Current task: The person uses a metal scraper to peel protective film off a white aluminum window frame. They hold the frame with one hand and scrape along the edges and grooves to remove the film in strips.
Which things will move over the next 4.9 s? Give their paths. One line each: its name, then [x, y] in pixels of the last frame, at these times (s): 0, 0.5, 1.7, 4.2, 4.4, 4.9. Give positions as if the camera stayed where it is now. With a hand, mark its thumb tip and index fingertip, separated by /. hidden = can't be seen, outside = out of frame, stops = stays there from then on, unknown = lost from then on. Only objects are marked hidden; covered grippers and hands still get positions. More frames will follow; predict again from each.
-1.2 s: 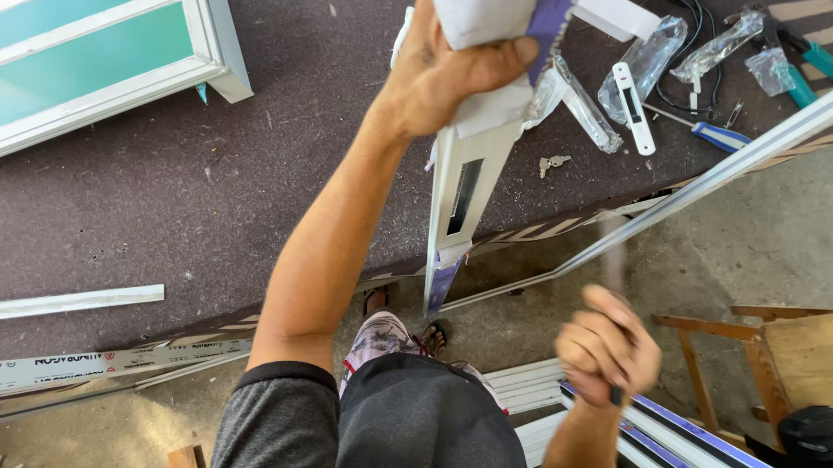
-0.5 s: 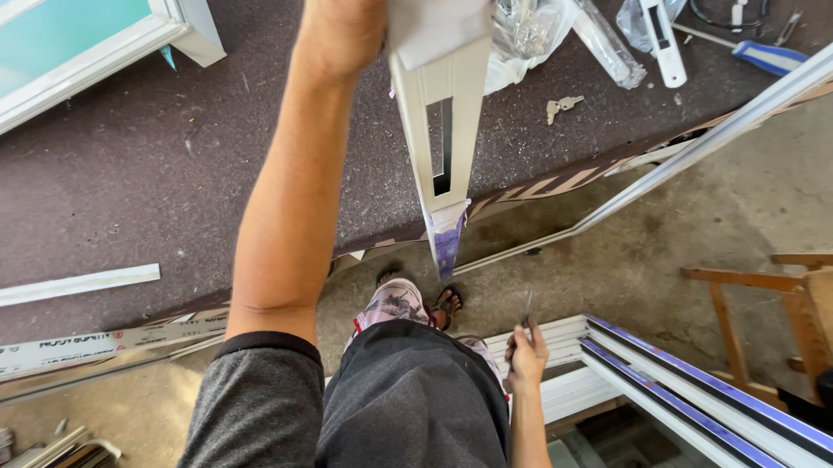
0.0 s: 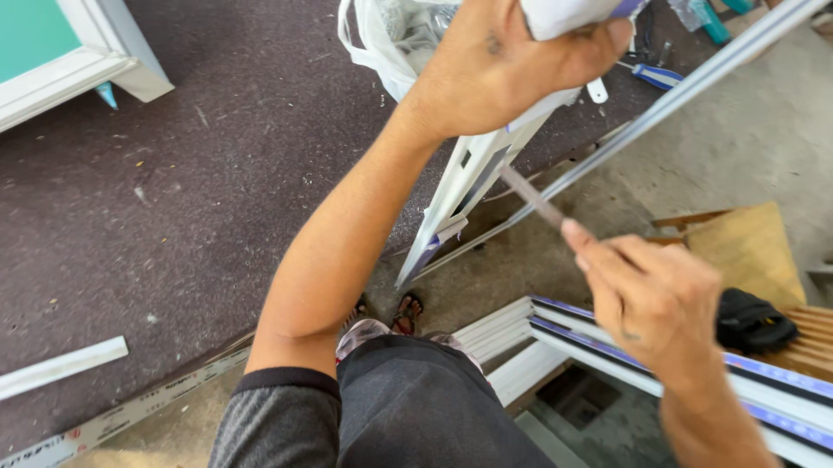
white aluminum window frame with purple film: [484, 162] [488, 182] [492, 175] hidden [480, 168] [414, 171]
flat metal file with dark handle: [544, 208] [568, 201] [555, 201] [480, 261] [500, 223] [476, 195]
left hand: [620, 44]/[609, 40] [672, 68]/[669, 41] [655, 65]/[646, 75] unknown
right hand: [600, 268]/[585, 240] [609, 227]/[559, 190] [590, 228]/[539, 181] [476, 258]/[479, 260] [514, 258]/[519, 259] [473, 213]/[474, 197]

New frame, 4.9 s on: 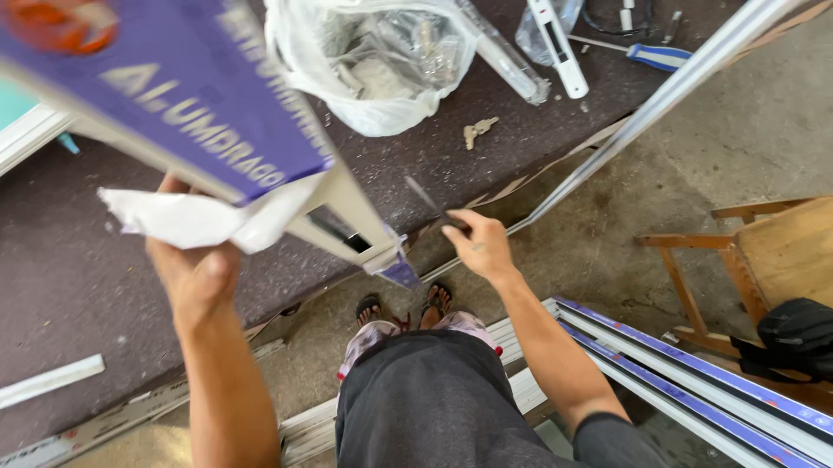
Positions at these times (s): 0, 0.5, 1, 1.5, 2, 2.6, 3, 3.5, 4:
white aluminum window frame with purple film: [310, 208] [305, 210] [305, 210] [346, 177] [343, 169] [337, 174] [356, 173] [360, 158] [329, 172]
flat metal file with dark handle: [437, 209] [427, 164] stops
white window latch handle: [557, 47] [564, 25] [559, 57] [441, 241] [325, 257] [322, 239] [314, 244] [301, 258] [305, 255]
left hand: [223, 254]/[199, 161] [349, 373]/[346, 371] [343, 353]/[322, 329] [383, 264]/[372, 236] [355, 230]/[331, 216] [346, 219]/[309, 218] [349, 213]/[300, 185] [351, 204]/[304, 173] [332, 203]/[290, 197]
right hand: [443, 225]/[446, 207] [536, 83]/[557, 47] [574, 75]/[566, 66] [460, 277]/[458, 236] [381, 267]/[381, 229] [371, 242]/[382, 230] [363, 238]/[381, 196] [358, 232]/[376, 192] [356, 242]/[383, 214]

